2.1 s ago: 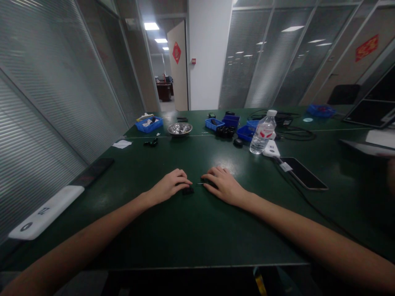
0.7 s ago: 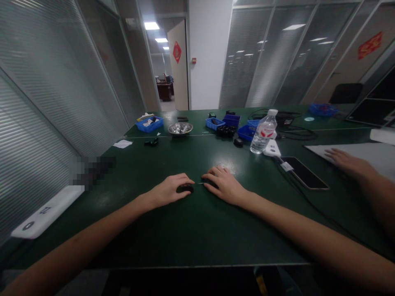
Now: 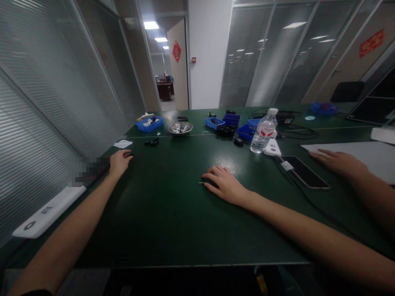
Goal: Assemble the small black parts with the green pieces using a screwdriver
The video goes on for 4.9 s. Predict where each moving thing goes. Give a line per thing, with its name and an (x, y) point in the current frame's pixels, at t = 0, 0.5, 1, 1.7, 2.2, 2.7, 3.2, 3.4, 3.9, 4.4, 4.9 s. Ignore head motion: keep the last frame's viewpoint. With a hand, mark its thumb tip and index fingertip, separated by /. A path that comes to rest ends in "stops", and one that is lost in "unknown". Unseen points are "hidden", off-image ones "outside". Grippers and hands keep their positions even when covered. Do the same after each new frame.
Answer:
left hand: (133, 157)/(131, 152) (126, 150)/(124, 148) (130, 155)/(128, 154) stops

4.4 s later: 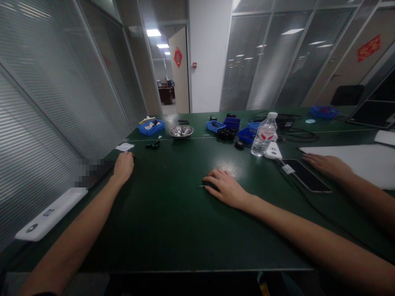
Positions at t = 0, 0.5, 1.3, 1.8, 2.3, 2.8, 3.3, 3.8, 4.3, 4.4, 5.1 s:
small black plastic part: (133, 157) (131, 157) (131, 158) (129, 158) (129, 158) (131, 158) (147, 153) (191, 196) (190, 193) stops
left hand: (133, 159)/(135, 158) (132, 159)/(133, 157) (132, 158)/(131, 158) (131, 159)/(129, 155) (132, 159)/(130, 157) (135, 158)/(133, 157) (151, 156)/(151, 153) (198, 203)/(201, 197) (196, 200)/(198, 192) stops

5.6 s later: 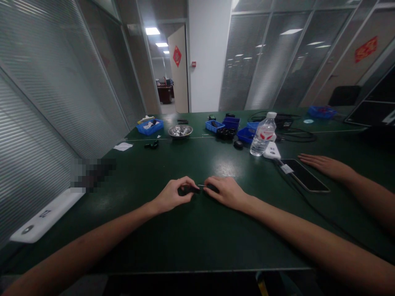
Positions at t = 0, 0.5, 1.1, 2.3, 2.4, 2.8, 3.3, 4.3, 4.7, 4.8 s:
small screwdriver: (209, 187) (210, 188) (209, 193) (207, 194) (207, 194) (207, 194) (206, 195) (203, 196) stops
left hand: (193, 195)/(197, 189) (194, 196)/(196, 192) (195, 198)/(197, 193) (197, 197)/(196, 196) (197, 197)/(196, 195) (197, 197)/(197, 196) (198, 200)/(197, 196) (197, 202)/(195, 199) stops
right hand: (207, 191)/(206, 187) (208, 189)/(205, 187) (208, 195)/(207, 194) (206, 195)/(209, 196) (206, 195)/(209, 197) (206, 196)/(209, 197) (205, 198)/(207, 198) (200, 198)/(199, 194) (200, 196)/(202, 194) (204, 195)/(206, 195)

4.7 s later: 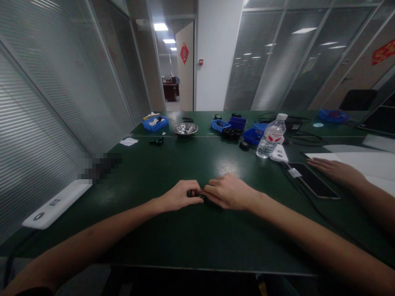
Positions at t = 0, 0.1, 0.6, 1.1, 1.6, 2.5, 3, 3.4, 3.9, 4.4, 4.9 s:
small screwdriver: (210, 196) (210, 196) (215, 196) (214, 195) (215, 195) (214, 195) (214, 196) (214, 195) (214, 193) (214, 194) (217, 187)
left hand: (204, 203)/(202, 198) (204, 202)/(204, 197) (203, 200)/(205, 195) (203, 198)/(204, 194) (203, 198)/(206, 193) (203, 198)/(203, 194) (202, 199)/(205, 194) (204, 200)/(207, 193) (205, 203)/(209, 196) (205, 203)/(209, 197) (195, 202)/(208, 183)
right hand: (208, 195)/(210, 194) (212, 195)/(214, 194) (212, 198)/(213, 198) (212, 196)/(214, 197) (212, 196)/(214, 197) (212, 197)/(215, 198) (211, 197)/(213, 197) (211, 197)/(212, 196) (212, 195)/(212, 195) (211, 196)/(212, 196) (216, 188)/(211, 183)

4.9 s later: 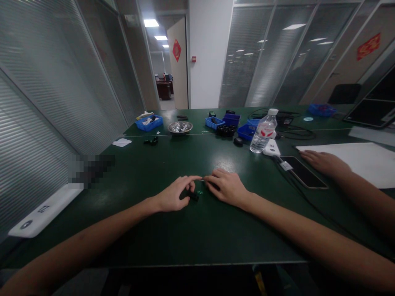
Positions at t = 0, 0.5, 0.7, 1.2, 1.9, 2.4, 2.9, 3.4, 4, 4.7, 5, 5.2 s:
small black plastic part: (192, 195) (193, 196) (193, 196) (193, 196) (193, 197) (196, 190) (196, 189) (196, 193) (182, 169) (126, 156) stops
left hand: (189, 200)/(201, 180) (188, 184)/(194, 177) (190, 186)/(194, 177) (189, 186)/(194, 177) (196, 206)/(199, 197) (195, 193)/(200, 191) (194, 194)/(199, 191) (196, 197)/(198, 196) (180, 175)/(182, 174) (128, 158)/(126, 159) (123, 150)/(122, 149) (117, 149)/(117, 147)
right hand: (209, 184)/(204, 180) (208, 186)/(200, 180) (208, 187)/(200, 182) (207, 193)/(196, 190) (206, 194)/(203, 191) (206, 194)/(205, 193) (205, 195)/(205, 194) (203, 199)/(204, 198) (207, 188)/(203, 187) stops

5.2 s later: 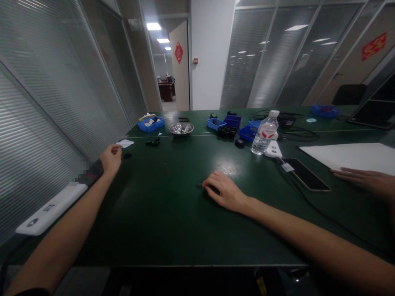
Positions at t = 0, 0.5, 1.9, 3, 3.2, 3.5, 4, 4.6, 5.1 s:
left hand: (120, 150)/(120, 147) (125, 152)/(124, 151) (127, 154)/(127, 155) (128, 155)/(126, 156) (127, 155)/(127, 156) (128, 155)/(129, 156) (131, 155)/(130, 157) (129, 156)/(128, 155) (129, 154)/(128, 152)

